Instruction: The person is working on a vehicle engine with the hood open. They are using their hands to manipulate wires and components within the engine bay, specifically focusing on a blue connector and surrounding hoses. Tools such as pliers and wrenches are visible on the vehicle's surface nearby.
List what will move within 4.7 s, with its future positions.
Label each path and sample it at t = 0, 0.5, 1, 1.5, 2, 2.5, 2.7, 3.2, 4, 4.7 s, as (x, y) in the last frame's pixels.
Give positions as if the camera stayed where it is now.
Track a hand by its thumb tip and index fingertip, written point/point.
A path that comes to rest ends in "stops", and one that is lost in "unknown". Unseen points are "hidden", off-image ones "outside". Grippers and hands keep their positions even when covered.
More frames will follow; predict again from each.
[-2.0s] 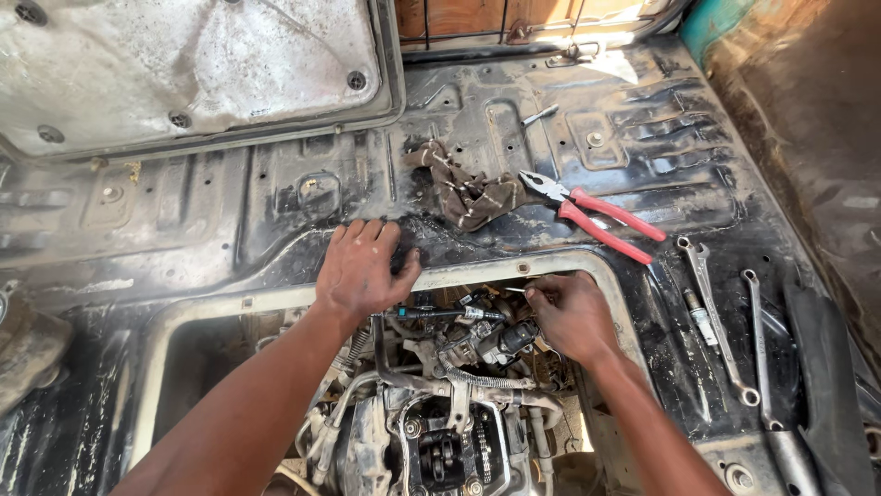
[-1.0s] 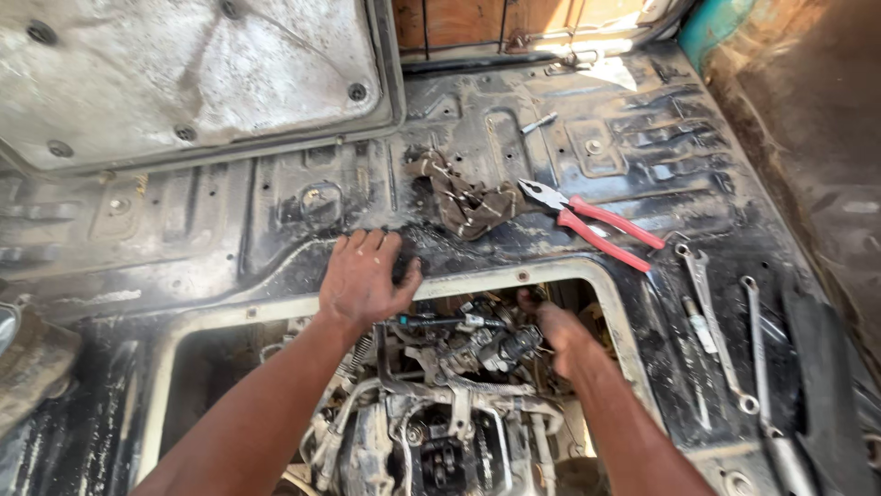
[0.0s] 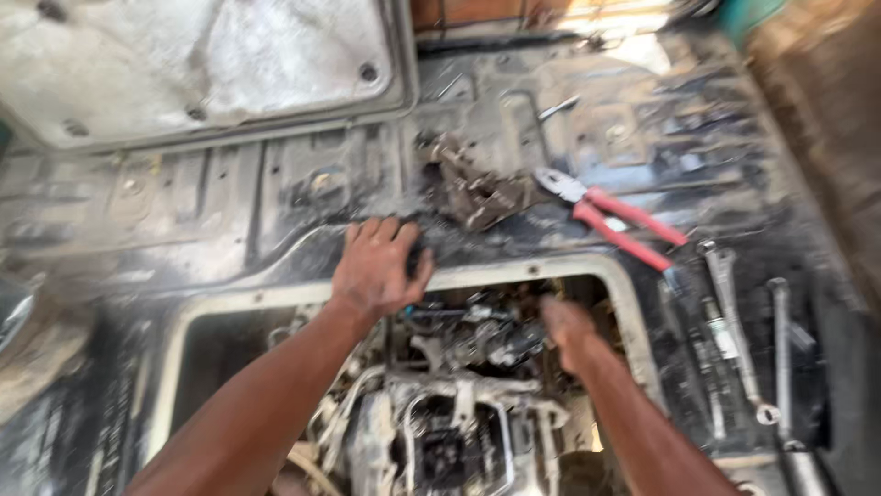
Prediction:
small L-shaped metal hex key: (697, 234) (697, 234) (698, 243) (727, 202) (497, 297) (466, 311) (472, 319) (466, 318) (458, 315) (446, 318)
left hand: (426, 255)/(411, 236) (432, 258)/(408, 240) (435, 259)/(408, 240) (436, 256)/(412, 234) (467, 328)/(456, 324) (468, 331)/(465, 324) (453, 339)/(450, 339) (450, 343)/(452, 343) (449, 347)/(448, 330) (449, 343)/(459, 328)
right hand: (540, 304)/(547, 313) (542, 302)/(564, 315) (708, 241)/(736, 243) (748, 214)/(763, 212) (532, 325)/(527, 293) (485, 315)/(483, 302) (480, 301)/(490, 295) (467, 300)/(484, 298) (460, 300)/(480, 296) (458, 322)/(471, 313)

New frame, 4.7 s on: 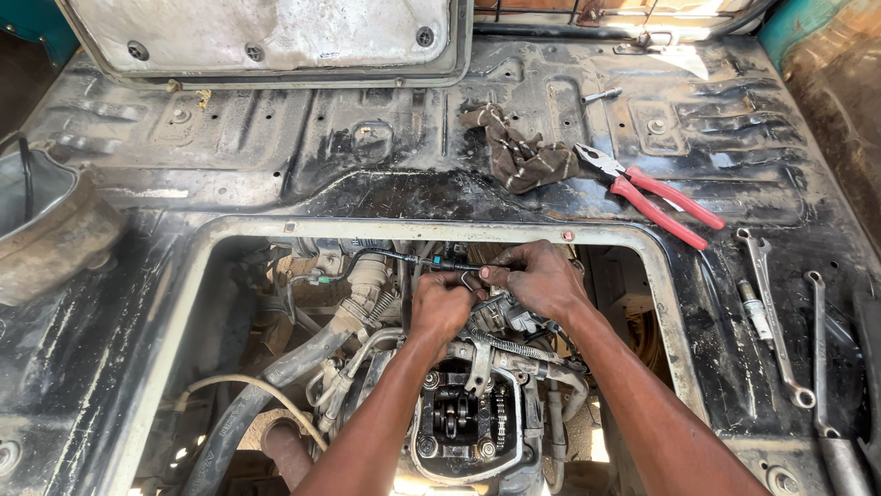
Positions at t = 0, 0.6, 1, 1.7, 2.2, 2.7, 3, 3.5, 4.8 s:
left hand: (468, 302)/(478, 290) (473, 301)/(477, 294) (468, 305)/(478, 292) (466, 306)/(477, 294) (454, 298)/(465, 286) (428, 272)/(450, 242) (434, 257)/(460, 170) (437, 264)/(452, 184) (447, 264)/(455, 187)
right hand: (482, 277)/(494, 274) (479, 278)/(498, 273) (486, 278)/(496, 274) (458, 280)/(466, 259) (458, 274)/(476, 275) (467, 287)/(479, 286) (471, 280)/(478, 283) (467, 280)/(473, 289) (466, 282)/(485, 275)

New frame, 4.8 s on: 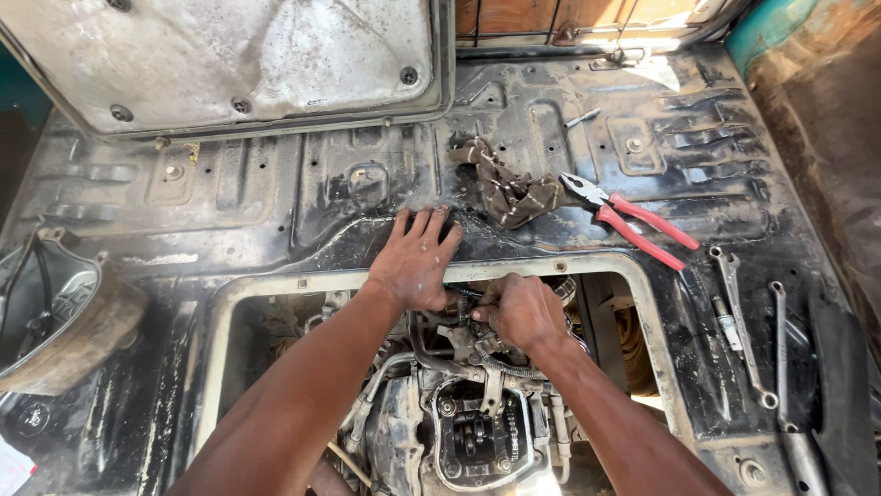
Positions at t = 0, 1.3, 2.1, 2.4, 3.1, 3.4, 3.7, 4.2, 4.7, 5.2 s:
right hand: (473, 317)/(489, 307) (477, 318)/(486, 311) (493, 318)/(479, 300) (484, 317)/(484, 312) (475, 311)/(483, 310) (469, 323)/(478, 316) (477, 306)/(490, 310) (472, 312)/(486, 303) (478, 314)/(493, 310) (480, 314)/(495, 313)

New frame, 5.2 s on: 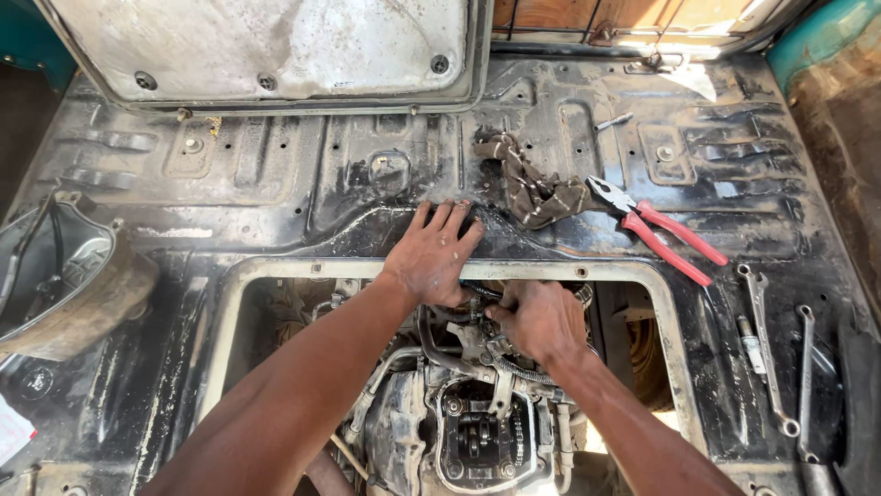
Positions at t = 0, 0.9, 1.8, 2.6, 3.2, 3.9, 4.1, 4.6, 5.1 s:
right hand: (493, 315)/(508, 316) (497, 329)/(478, 309) (490, 325)/(495, 314) (494, 311)/(492, 299) (496, 312)/(512, 318) (497, 322)/(490, 319) (505, 323)/(490, 318) (499, 311)/(498, 308) (483, 313)/(498, 315)

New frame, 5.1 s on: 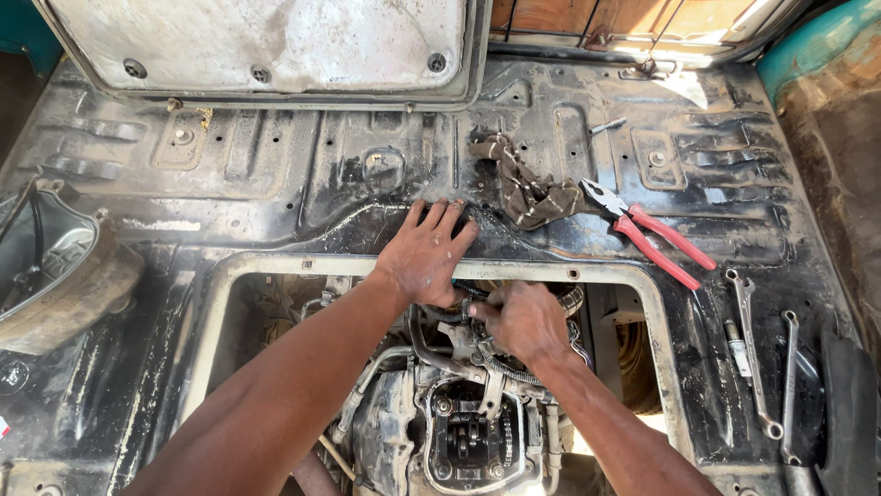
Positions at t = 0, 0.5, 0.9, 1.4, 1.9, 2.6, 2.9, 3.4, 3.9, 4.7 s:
right hand: (475, 312)/(489, 315) (493, 322)/(495, 305) (493, 317)/(489, 304) (503, 308)/(492, 308) (508, 323)/(485, 300) (495, 327)/(472, 299) (484, 326)/(478, 303) (510, 303)/(507, 307) (480, 317)/(490, 309) (466, 311)/(489, 318)

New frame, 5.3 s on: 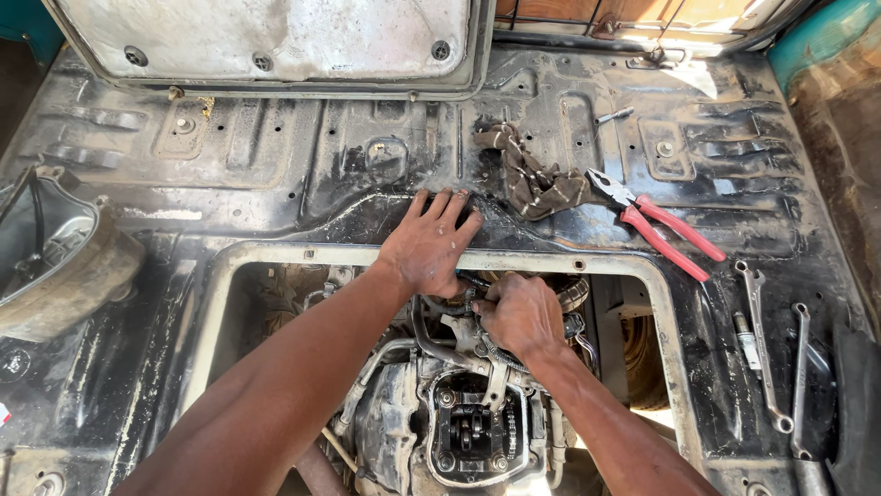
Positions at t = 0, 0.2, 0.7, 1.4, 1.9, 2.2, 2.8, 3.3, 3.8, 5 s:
right hand: (480, 307)/(493, 312) (486, 300)/(495, 294) (495, 297)/(509, 309) (501, 311)/(508, 316) (496, 316)/(502, 299) (492, 310)/(494, 303) (499, 311)/(491, 298) (496, 311)/(496, 300) (502, 309)/(499, 302) (499, 298)/(489, 299)

